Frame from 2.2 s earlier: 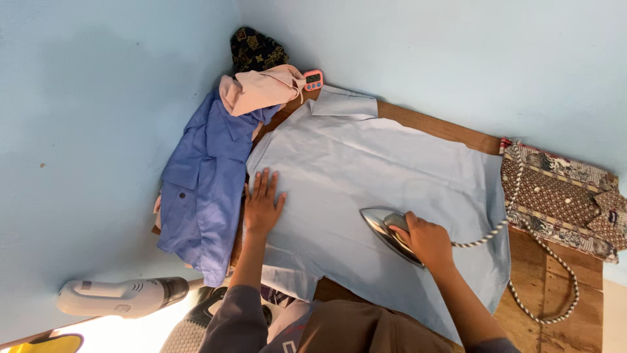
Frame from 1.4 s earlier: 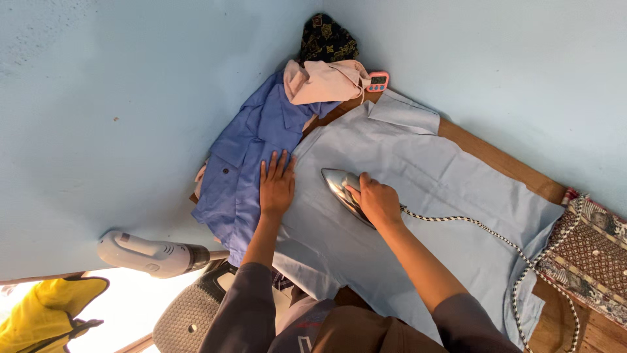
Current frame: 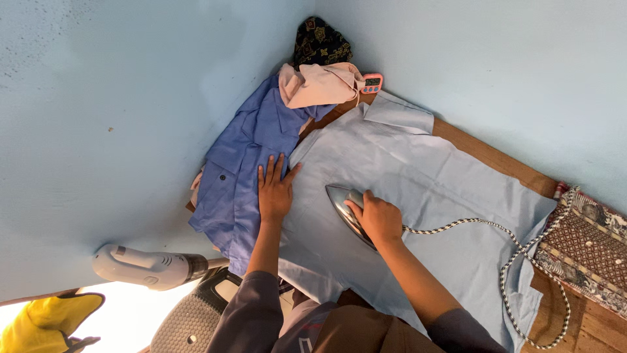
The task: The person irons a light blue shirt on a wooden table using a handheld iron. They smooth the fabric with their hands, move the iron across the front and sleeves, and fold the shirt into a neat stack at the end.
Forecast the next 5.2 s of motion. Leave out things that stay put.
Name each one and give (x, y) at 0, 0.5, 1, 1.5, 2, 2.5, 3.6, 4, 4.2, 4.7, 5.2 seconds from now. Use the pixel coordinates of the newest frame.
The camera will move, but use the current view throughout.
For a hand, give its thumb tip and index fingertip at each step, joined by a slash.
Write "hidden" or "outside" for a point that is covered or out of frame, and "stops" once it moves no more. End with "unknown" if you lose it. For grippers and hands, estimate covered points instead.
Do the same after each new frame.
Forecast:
grey corded clothes iron: (353, 213) (363, 226) (393, 247) (404, 286) (398, 299) (428, 330) (500, 335) outside outside (445, 326) outside
light blue shirt: (402, 211) (402, 211) (402, 224) (410, 234) (410, 234) (410, 234) (410, 234) (410, 249) (400, 263) (396, 256) (396, 256)
left hand: (288, 180)/(299, 163) (288, 182)/(300, 164) (337, 218)/(336, 196) (338, 218)/(336, 196) (357, 250)/(363, 228) (358, 263)/(364, 237) (361, 265)/(365, 239) (356, 277)/(363, 251) (342, 298)/(348, 269) (329, 229)/(329, 205) (335, 227)/(334, 204)
right hand: (345, 205)/(368, 205) (356, 220)/(381, 218) (388, 233)/(411, 244) (394, 283)/(416, 282) (388, 297)/(411, 298) (423, 331)/(447, 333) (504, 322)/(531, 347) (492, 347)/outside outside (439, 317)/(468, 333) outside

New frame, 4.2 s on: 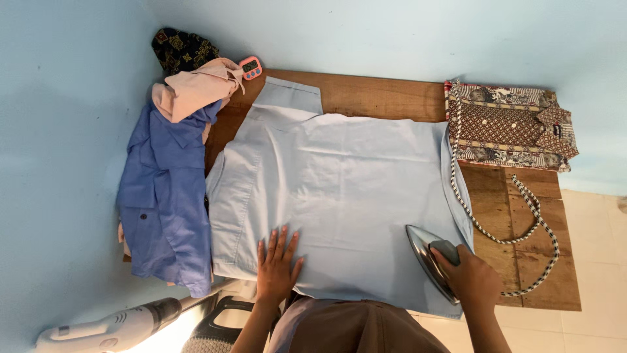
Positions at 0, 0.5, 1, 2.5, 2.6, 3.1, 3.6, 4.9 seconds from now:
grey corded clothes iron: (436, 259) (388, 235) (491, 256) (534, 212) stops
light blue shirt: (335, 204) (333, 200) (333, 200) (337, 197) (338, 202) (342, 214) (346, 221) (338, 204)
left hand: (301, 259)/(294, 232) (266, 207)/(256, 187) (270, 203)/(260, 183) (232, 202)/(229, 191) (236, 201)/(232, 188) (245, 224)/(233, 207) (256, 224)/(242, 204) (276, 159)/(266, 140)
right hand: (432, 252)/(460, 263) (382, 230)/(409, 230) (490, 241)/(517, 258) (477, 235)/(481, 223) (455, 228)/(456, 214) (450, 241)/(467, 226) (447, 252)/(455, 239) (426, 174)/(448, 160)

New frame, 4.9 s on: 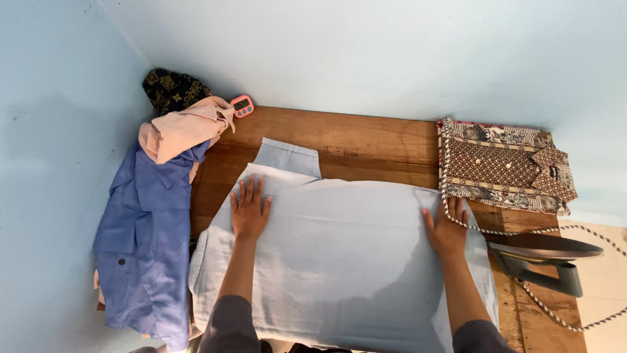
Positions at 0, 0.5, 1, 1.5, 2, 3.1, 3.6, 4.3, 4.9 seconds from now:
grey corded clothes iron: (542, 261) (542, 261) (541, 250) (397, 229) (253, 236) (252, 212) (255, 205) (261, 206) (268, 222)
left hand: (270, 198)/(260, 178) (304, 245)/(295, 223) (349, 246)/(344, 222) (218, 241)/(206, 225) (210, 243)/(202, 224) (224, 222)/(210, 208) stops
right hand: (424, 212)/(446, 198) (530, 294)/(560, 300) (557, 261)/(557, 253) (411, 225)/(433, 207) (246, 234)/(261, 215) (243, 204)/(261, 194) (245, 199)/(264, 189) (252, 199)/(267, 182) (259, 217)/(278, 203)

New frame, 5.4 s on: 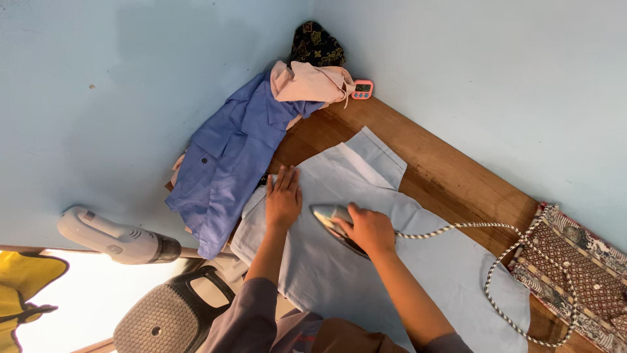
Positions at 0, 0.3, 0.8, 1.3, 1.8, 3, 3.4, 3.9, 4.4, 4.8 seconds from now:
grey corded clothes iron: (339, 227) (354, 229) (353, 252) (397, 281) (422, 295) (408, 279) (369, 242) (365, 253) (416, 254) (451, 292)
left hand: (298, 187)/(296, 169) (297, 187)/(294, 170) (297, 189)/(296, 171) (301, 187)/(305, 168) (325, 196)/(328, 176) stops
right hand: (334, 221)/(356, 217) (351, 222)/(373, 218) (346, 254)/(365, 244) (393, 279)/(414, 273) (416, 291)/(439, 287) (405, 274)/(427, 272) (363, 236)/(385, 235) (358, 249)/(378, 244) (411, 244)/(433, 247) (451, 279)/(476, 293)

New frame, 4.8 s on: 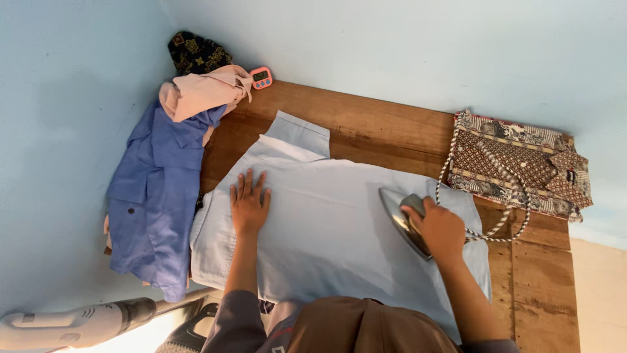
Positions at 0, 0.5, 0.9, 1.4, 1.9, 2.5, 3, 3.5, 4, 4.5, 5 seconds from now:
grey corded clothes iron: (408, 221) (409, 252) (427, 261) (440, 231) (452, 228) (477, 236) (436, 253) (439, 252) (390, 248) (320, 227) (281, 206)
left hand: (268, 190)/(263, 173) (267, 196)/(262, 177) (269, 202)/(264, 184) (297, 212)/(291, 191) (299, 212)/(292, 191) (298, 212)/(292, 191) (298, 211)/(292, 190) (297, 211)/(290, 190) (294, 212)/(288, 191) (246, 195)/(244, 181) (242, 191)/(241, 174)
right hand: (402, 209)/(428, 210) (405, 256)/(422, 242) (425, 266)/(443, 248) (434, 216)/(459, 221) (452, 213)/(476, 224) (480, 218)/(502, 230) (430, 257)/(452, 246) (433, 248)/(456, 241) (383, 249)/(404, 239) (312, 233)/(330, 221) (274, 206)/(294, 195)

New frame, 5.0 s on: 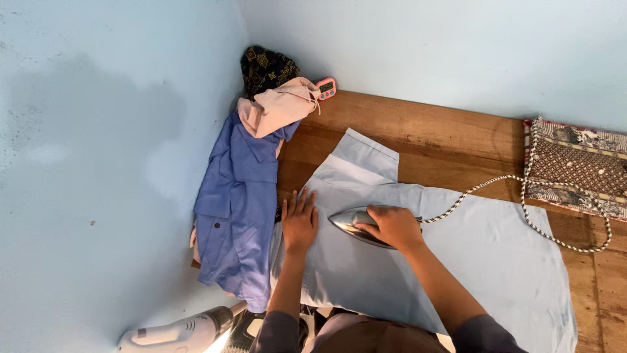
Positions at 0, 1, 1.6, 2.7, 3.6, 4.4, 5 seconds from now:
grey corded clothes iron: (362, 225) (368, 231) (365, 235) (437, 244) (558, 266) (561, 283) (531, 275)
light blue shirt: (411, 251) (411, 251) (411, 251) (411, 251) (411, 251) (414, 265) (421, 261)
left hand: (315, 208)/(313, 191) (314, 209)/(313, 192) (314, 210)/(313, 194) (382, 229)/(379, 206) (398, 234)/(393, 209) (384, 244)/(378, 221) (301, 236)/(288, 231)
right hand: (356, 225)/(374, 213) (362, 233)/(381, 222) (358, 231)/(379, 226) (434, 231)/(456, 237) (561, 247)/(589, 264) (558, 266)/(586, 284) (524, 261)/(552, 267)

